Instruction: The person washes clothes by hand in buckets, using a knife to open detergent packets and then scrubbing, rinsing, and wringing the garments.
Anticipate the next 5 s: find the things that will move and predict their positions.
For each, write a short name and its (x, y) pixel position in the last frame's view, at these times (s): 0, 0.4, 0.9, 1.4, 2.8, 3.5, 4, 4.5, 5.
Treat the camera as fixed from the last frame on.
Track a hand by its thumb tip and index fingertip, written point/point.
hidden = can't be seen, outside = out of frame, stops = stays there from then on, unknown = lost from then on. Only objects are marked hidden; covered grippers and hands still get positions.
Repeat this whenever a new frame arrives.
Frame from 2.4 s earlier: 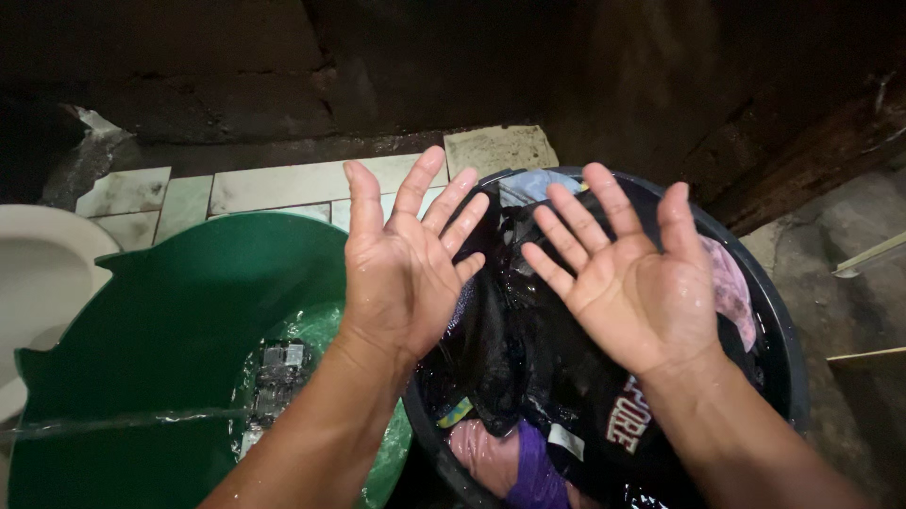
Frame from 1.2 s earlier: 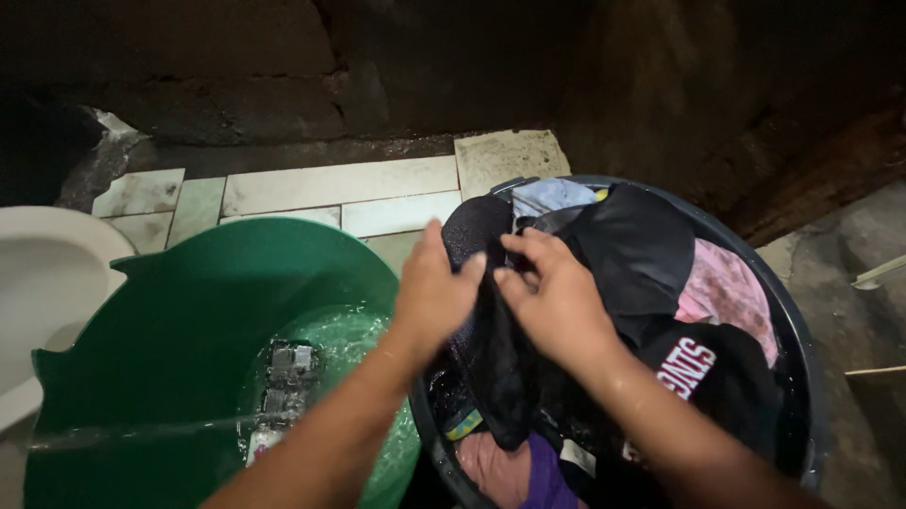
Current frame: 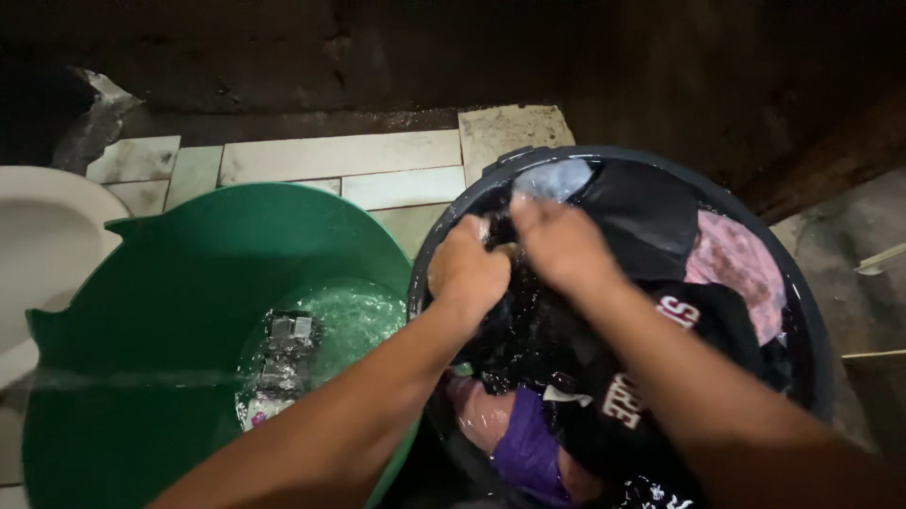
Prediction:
black mesh garment: (510, 290) (562, 269) (538, 298) (527, 276) (573, 118) (659, 234) (372, 213) (291, 376) (291, 376)
left hand: (510, 249)/(484, 231) (581, 300)/(560, 279) (538, 302)/(514, 279) (513, 297)/(502, 266) (503, 134)/(556, 129) (541, 185)/(555, 206) (269, 265)/(325, 276) (323, 307)/(298, 279) (467, 197)/(482, 220)
right hand: (520, 204)/(534, 212) (574, 208)/(590, 213) (542, 249)/(569, 213) (560, 231)/(579, 209) (615, 258)/(586, 209) (568, 273)/(575, 281) (367, 278)/(402, 305) (475, 289)/(480, 233) (530, 160)/(526, 193)

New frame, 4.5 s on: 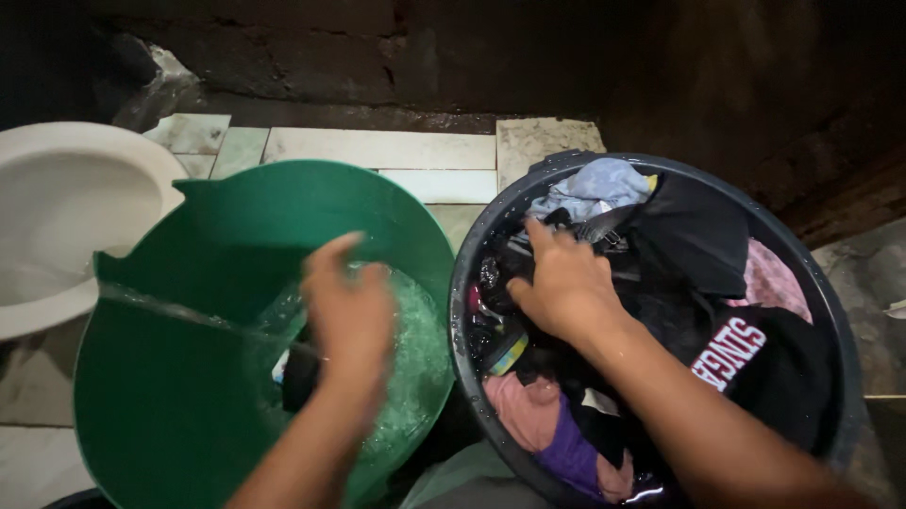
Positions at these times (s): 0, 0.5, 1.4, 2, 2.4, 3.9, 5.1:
small black garment with grey print: (559, 238) (571, 240) (534, 290) (561, 276) (560, 256) (652, 214) (350, 291)
left hand: (370, 275)/(349, 247) (529, 183)/(535, 210) (531, 302)/(523, 271) (559, 188)/(583, 214) (555, 188)/(581, 210) (608, 164)/(664, 175) (330, 177)/(313, 185)
right hand: (516, 277)/(526, 225) (601, 149)/(591, 181) (535, 283)/(539, 263) (568, 171)/(569, 211) (577, 189)/(569, 218) (658, 181)/(675, 138) (543, 264)/(550, 230)

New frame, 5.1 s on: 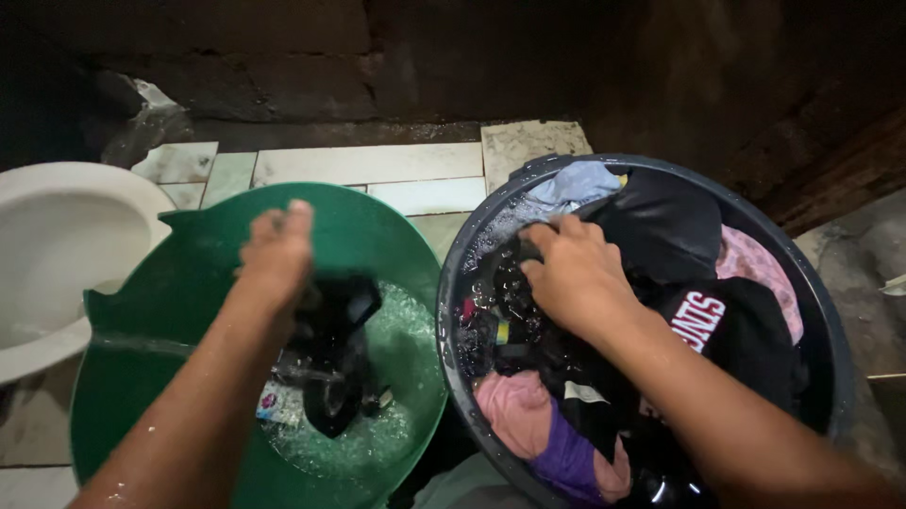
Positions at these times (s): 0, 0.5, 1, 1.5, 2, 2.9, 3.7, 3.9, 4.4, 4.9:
small black garment with grey print: (334, 311) (326, 344) stops
smooth charcoal garment: (665, 226) (616, 239) (501, 239) (528, 312) (538, 271) (520, 286) (506, 275) (553, 206) (616, 262) (613, 237)
left hand: (306, 203)/(292, 211) (534, 224)/(543, 221) (496, 180)/(510, 199) (523, 302)/(509, 272) (520, 285)/(513, 241) (486, 207)/(533, 220) (474, 240)/(514, 250) (461, 193)/(538, 190) (589, 165)/(599, 196) (577, 175)/(610, 203)
right hand: (518, 267)/(523, 234) (639, 243)/(678, 181) (502, 219)/(512, 221) (525, 297)/(517, 252) (526, 271)/(521, 238) (518, 225)/(546, 226) (521, 245)/(536, 218) (596, 195)/(589, 173) (668, 140)/(623, 145) (658, 119)/(631, 175)

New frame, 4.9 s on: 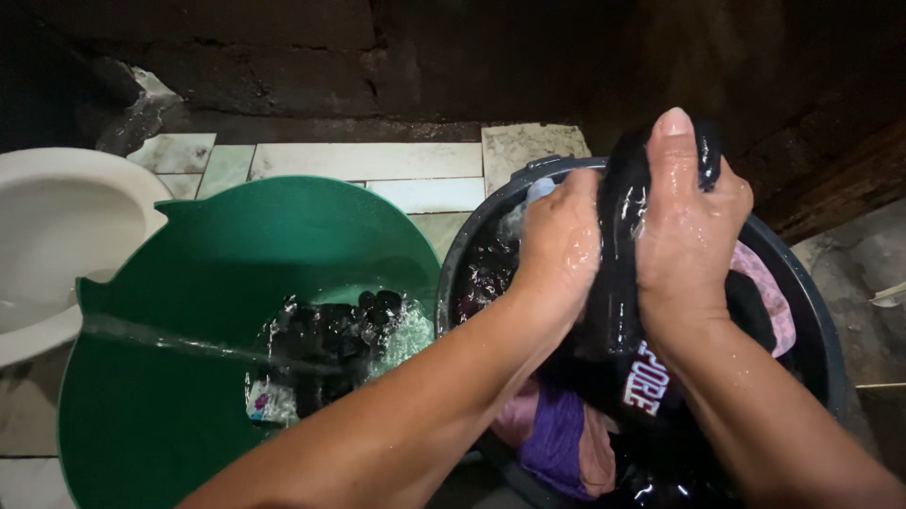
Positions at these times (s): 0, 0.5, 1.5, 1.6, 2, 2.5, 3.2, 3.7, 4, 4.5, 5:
smooth charcoal garment: (623, 233) (384, 211) (343, 326) stops
dark garment with blue and yellow trim: hidden (521, 286) (548, 221) (564, 230) (536, 271) (495, 252) (526, 250) (516, 287) (514, 281) (625, 206) (630, 241)
left hand: (586, 170)/(618, 201) (326, 121)/(348, 165) (530, 182)/(572, 189) (513, 182)/(547, 205) (541, 291)/(532, 299) (501, 216)/(520, 248) (534, 315)/(511, 265) (519, 332)/(506, 287) (550, 337)/(467, 237) (590, 251)/(547, 168) (646, 209)/(623, 194)
right hand: (674, 116)/(642, 172) (553, 190)/(546, 202) (529, 166)/(552, 202) (577, 151)/(594, 173) (547, 277)/(566, 229) (462, 255)/(485, 247) (542, 254)/(537, 230) (508, 268)/(513, 236) (498, 239)/(508, 231) (703, 116)/(647, 164) (639, 203)/(600, 202)

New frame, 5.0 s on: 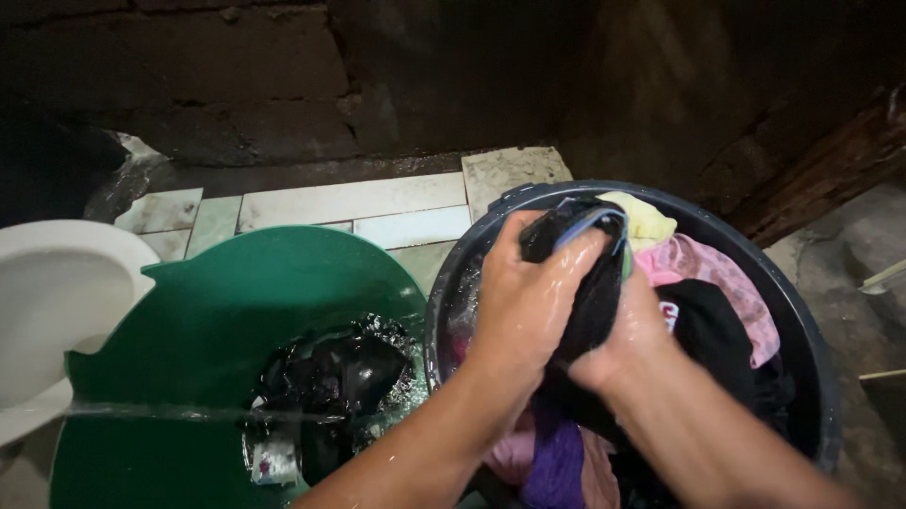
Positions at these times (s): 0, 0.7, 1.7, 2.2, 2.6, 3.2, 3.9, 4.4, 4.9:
dark garment with blue and yellow trim: (583, 269) (552, 258) (292, 413) (327, 446) (330, 440) hidden hidden hidden hidden
strip of detergent packets: (272, 455) (272, 455) (272, 455) (272, 455) (295, 450) (294, 405) (261, 417) (247, 361) (251, 321)
left hand: (597, 237)/(580, 222) (510, 216)/(521, 213) (314, 353)/(322, 358) (329, 410)/(340, 410) (324, 465)/(317, 480) (320, 425)/(319, 425) (274, 460)/(274, 426) (291, 307)/(294, 292) (273, 266)/(264, 249)
right hand: (603, 226)/(566, 228) (587, 210)/(576, 249) (342, 363)/(344, 339) (338, 377)/(331, 373) (340, 387)/(333, 381) (355, 401)/(345, 397) (344, 350)/(342, 335) (337, 331)/(332, 318) (342, 314)/(337, 298)

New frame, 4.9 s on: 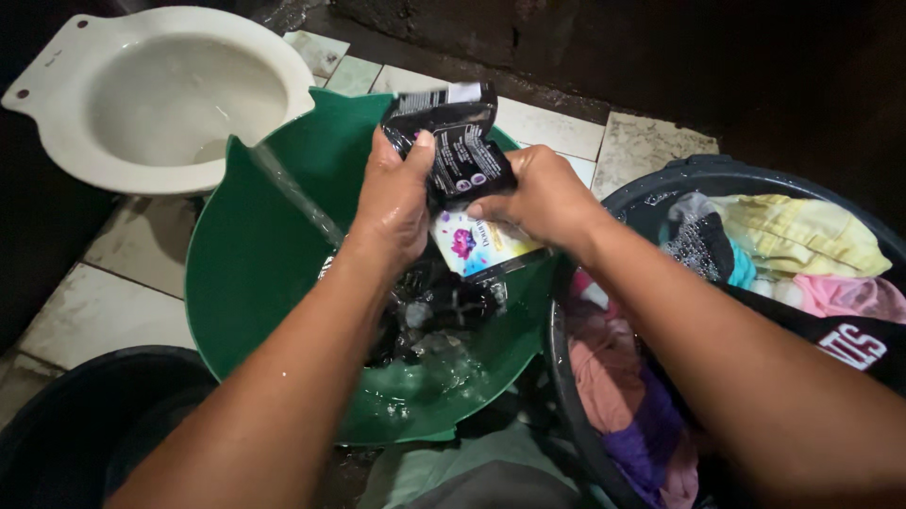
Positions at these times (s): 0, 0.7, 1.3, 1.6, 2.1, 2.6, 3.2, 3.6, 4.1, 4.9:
strip of detergent packets: (460, 177) (445, 182) (434, 213) (443, 274) (404, 344) (402, 379) (425, 395) (436, 381) (422, 374) (417, 267)
left hand: (429, 137)/(424, 115) (415, 132)/(409, 118) (400, 171)/(420, 168) (409, 211)/(415, 210) (397, 265)/(400, 257) (374, 270)/(378, 294) (404, 283)/(398, 296) (415, 285)/(415, 303) (381, 279)/(380, 300) (388, 276)/(377, 242)
right hand: (474, 216)/(473, 199) (472, 235)/(472, 204) (487, 268)/(472, 237) (457, 317)/(458, 286) (456, 260)/(454, 253) (406, 313)/(392, 313) (425, 303)/(407, 320) (432, 289)/(418, 312) (423, 294)/(423, 290) (401, 274)/(403, 262)

